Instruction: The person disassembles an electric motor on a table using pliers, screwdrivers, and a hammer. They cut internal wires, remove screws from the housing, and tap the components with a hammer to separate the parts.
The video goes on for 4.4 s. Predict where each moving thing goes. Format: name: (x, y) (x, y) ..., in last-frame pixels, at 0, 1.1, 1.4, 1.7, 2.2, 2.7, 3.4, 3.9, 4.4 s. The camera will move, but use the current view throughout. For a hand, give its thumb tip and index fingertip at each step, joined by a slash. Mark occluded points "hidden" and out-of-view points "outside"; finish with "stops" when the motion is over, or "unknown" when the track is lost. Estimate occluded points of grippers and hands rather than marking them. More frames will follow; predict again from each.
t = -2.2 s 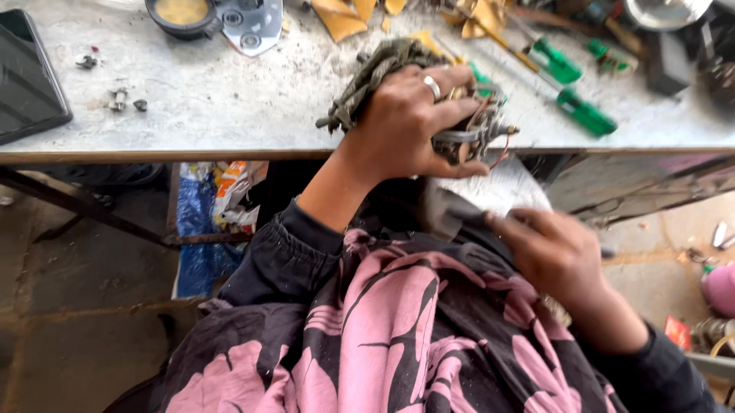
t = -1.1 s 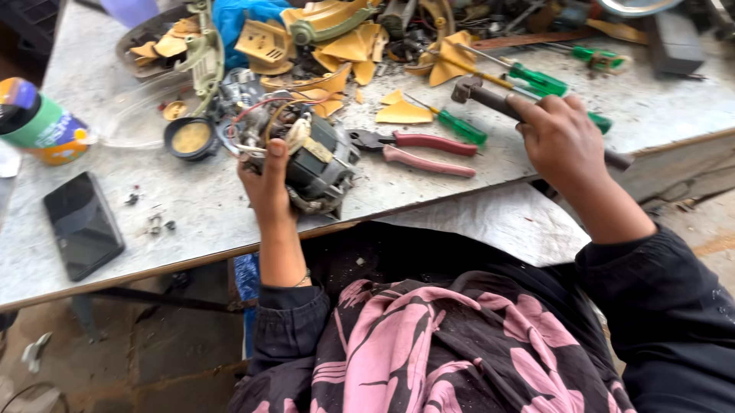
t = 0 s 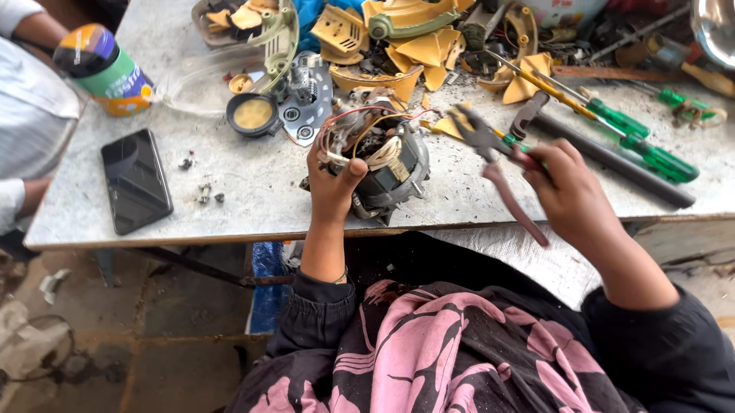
grey electric motor with wires: (379, 158) (384, 166) (376, 161) (384, 160) (378, 168) (381, 161) (379, 151) (376, 150) (380, 142)
pliers with red and pink handles: (503, 161) (482, 196) (482, 203) (466, 212) (470, 228) (458, 240) (473, 203) (469, 186) (466, 177)
left hand: (360, 166)/(351, 119) (360, 182)/(366, 128) (351, 177)/(349, 117) (356, 167)/(353, 116) (352, 165)/(357, 123) (357, 166)/(369, 120) (354, 157)/(354, 112) (367, 141)/(361, 112) (367, 125)/(371, 125)
right hand: (527, 172)/(528, 156) (503, 187)/(473, 175) (510, 190)/(485, 177) (498, 233)/(461, 173) (503, 239)/(463, 205) (493, 266)/(468, 232) (520, 228)/(474, 177) (478, 200)/(465, 171) (472, 193)/(467, 167)

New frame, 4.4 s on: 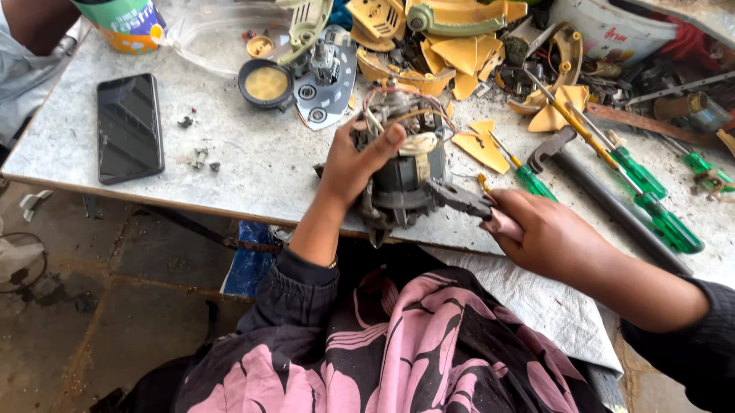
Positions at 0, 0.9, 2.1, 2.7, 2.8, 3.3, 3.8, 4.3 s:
grey electric motor with wires: (404, 155) (399, 167) (386, 165) (393, 167) (394, 171) stops
pliers with red and pink handles: (485, 209) (469, 233) (502, 239) (514, 229) (509, 224) (493, 211) (491, 202) (489, 199)
small round cream plastic coupler: hidden hidden (437, 218) (472, 163) stops
left hand: (396, 137)/(398, 132) (375, 127)/(395, 130) (353, 127)/(372, 116) (367, 129)/(379, 124) (365, 146)/(376, 120) (372, 146)/(384, 123) (379, 145)/(389, 130) (379, 149)/(392, 133)
right hand: (488, 227)/(488, 198) (477, 268)/(483, 220) (513, 277)/(514, 229) (526, 271)/(534, 217) (532, 260)/(528, 214) (524, 221)/(514, 190) (514, 217)/(504, 188) (521, 219)/(506, 198)

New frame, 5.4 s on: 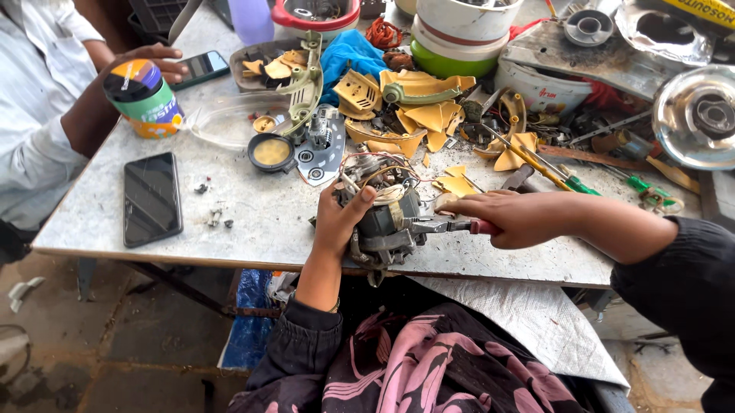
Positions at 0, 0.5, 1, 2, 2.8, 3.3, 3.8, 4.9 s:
pliers with red and pink handles: (469, 224) (473, 234) (460, 230) (463, 235) (461, 231) (463, 231) (464, 249) (455, 243)
left hand: (369, 191)/(371, 172) (367, 194)/(362, 179) (372, 192)/(376, 178) (374, 181)/(372, 178) (372, 182)/(371, 163) (382, 184)/(356, 150) (394, 177)/(385, 157) (383, 176)/(377, 156)
right hand: (494, 233)/(436, 208) (499, 237)/(448, 197) (501, 240)/(448, 212) (473, 241)/(473, 234) (474, 240)/(479, 239) (465, 255)/(487, 250) (475, 259)/(481, 254) (464, 252)/(469, 241)

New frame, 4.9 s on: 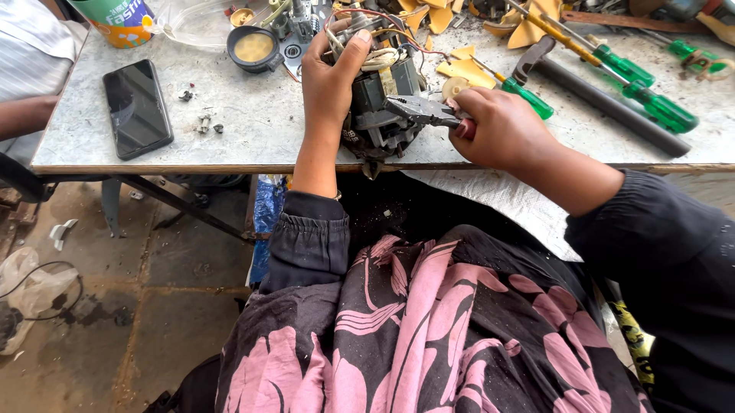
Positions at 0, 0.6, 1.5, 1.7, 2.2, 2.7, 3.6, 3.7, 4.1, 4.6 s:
grey electric motor with wires: (382, 89) (366, 76) (374, 75) (370, 71) (370, 83) (350, 84) (342, 84) (348, 86) (361, 73) (348, 77)
pliers with red and pink handles: (448, 116) (505, 75) (491, 80) (491, 80) (491, 80) (491, 80) (489, 91) (490, 93) (482, 83) (506, 69)
left hand: (361, 41)/(355, 21) (314, 30)/(320, 40) (329, 33)/(336, 32) (322, 28)/(323, 18) (329, 45)/(310, 47) (298, 68)/(278, 98) (362, 99)/(329, 43) (368, 99)/(330, 44) (391, 110)/(324, 33) (328, 57)/(321, 42)
right hand: (459, 128)/(466, 114) (481, 104)/(490, 88) (425, 140)/(441, 90) (401, 158)/(424, 89) (417, 122)/(422, 81) (430, 115)/(428, 86) (507, 116)/(508, 89) (500, 121)/(506, 91) (490, 123)/(502, 102) (526, 117)/(508, 105)

